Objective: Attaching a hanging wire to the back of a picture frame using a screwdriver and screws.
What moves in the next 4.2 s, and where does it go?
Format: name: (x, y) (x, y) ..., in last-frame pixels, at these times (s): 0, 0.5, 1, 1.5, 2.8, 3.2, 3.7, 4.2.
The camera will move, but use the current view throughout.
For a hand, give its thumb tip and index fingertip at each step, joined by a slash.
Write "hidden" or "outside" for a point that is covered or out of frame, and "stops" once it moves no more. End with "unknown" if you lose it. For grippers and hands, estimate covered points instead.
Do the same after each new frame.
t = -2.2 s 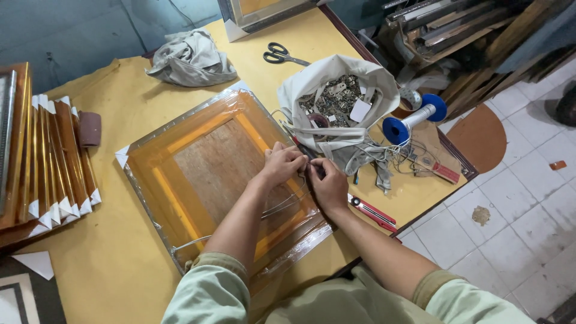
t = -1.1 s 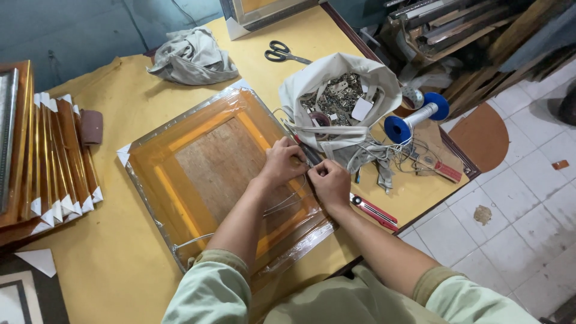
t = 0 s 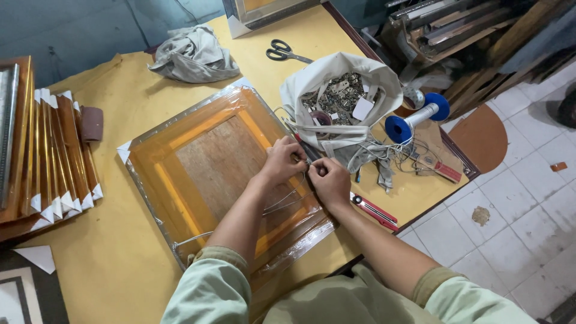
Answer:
red utility knife: (374, 211) (374, 211) (372, 210) (368, 202) (357, 158) (347, 164) (369, 174) (384, 181)
white hanging wire: (267, 210) (270, 208) (254, 215) (257, 220) (280, 202) (273, 208) (265, 216) (264, 215)
left hand: (306, 165)/(303, 160) (308, 161)/(307, 158) (320, 164)/(318, 163) (325, 166)/(328, 154) (333, 153)/(324, 145) (322, 163)/(306, 150) (298, 154)/(281, 145) (310, 158)/(295, 147)
right hand: (313, 169)/(313, 167) (313, 164)/(313, 162) (346, 188)/(353, 180) (358, 187)/(373, 185) (354, 168)/(362, 155) (349, 173)/(353, 160) (370, 185)/(371, 170) (316, 161)/(310, 159)

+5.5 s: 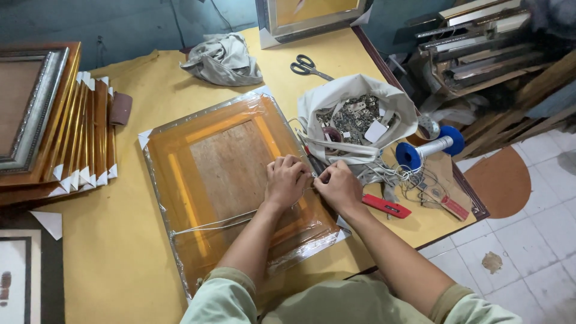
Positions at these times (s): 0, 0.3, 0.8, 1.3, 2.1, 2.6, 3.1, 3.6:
white hanging wire: (246, 217) (244, 217) (245, 217) (245, 216) (234, 218) (234, 218) (232, 204) (230, 216)
left hand: (310, 176)/(305, 175) (310, 177)/(305, 175) (310, 178)/(306, 176) (309, 174)/(305, 173) (311, 173)/(308, 170) (306, 164)/(305, 161) (281, 192)/(277, 179) (276, 203)/(271, 202)
right hand: (316, 182)/(321, 184) (314, 181)/(317, 181) (314, 182)/(318, 179) (314, 179)/(318, 178) (314, 180)/(319, 175) (313, 175)/(312, 167) (306, 166)/(305, 163) (318, 167)/(317, 169)

